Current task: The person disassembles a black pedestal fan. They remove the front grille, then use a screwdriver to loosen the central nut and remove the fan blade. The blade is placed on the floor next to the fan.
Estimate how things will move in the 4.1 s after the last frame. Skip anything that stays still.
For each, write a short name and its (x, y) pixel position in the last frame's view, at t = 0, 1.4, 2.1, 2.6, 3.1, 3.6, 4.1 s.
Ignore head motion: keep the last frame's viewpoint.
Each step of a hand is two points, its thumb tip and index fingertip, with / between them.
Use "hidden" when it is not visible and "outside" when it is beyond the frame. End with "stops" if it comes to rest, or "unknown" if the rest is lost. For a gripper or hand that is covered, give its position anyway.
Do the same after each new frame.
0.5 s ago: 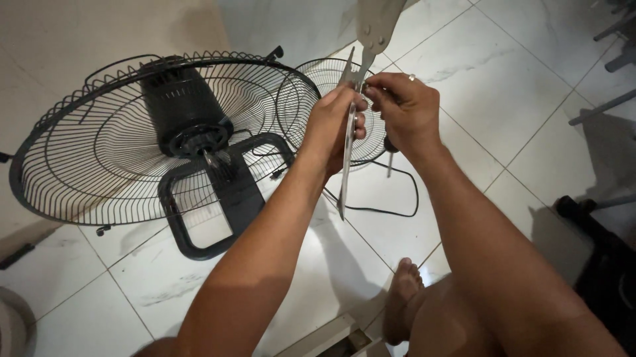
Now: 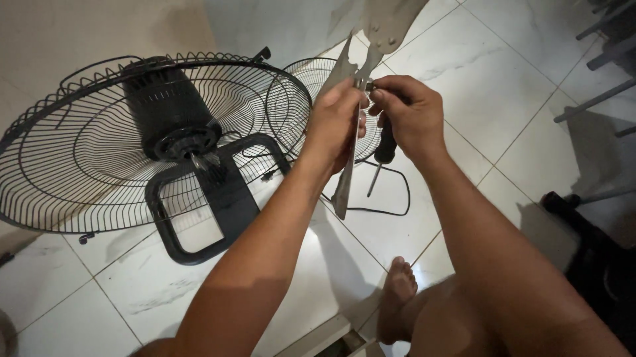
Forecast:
black-handled screwdriver: (385, 151) (398, 153) (399, 152) (402, 152) (400, 151) (392, 154) (394, 150)
left hand: (359, 93)/(363, 76) (365, 98)/(369, 81) (366, 101)/(368, 83) (366, 104)/(363, 86) (367, 104)/(366, 86) (359, 100)/(360, 79) (367, 104)/(358, 79)

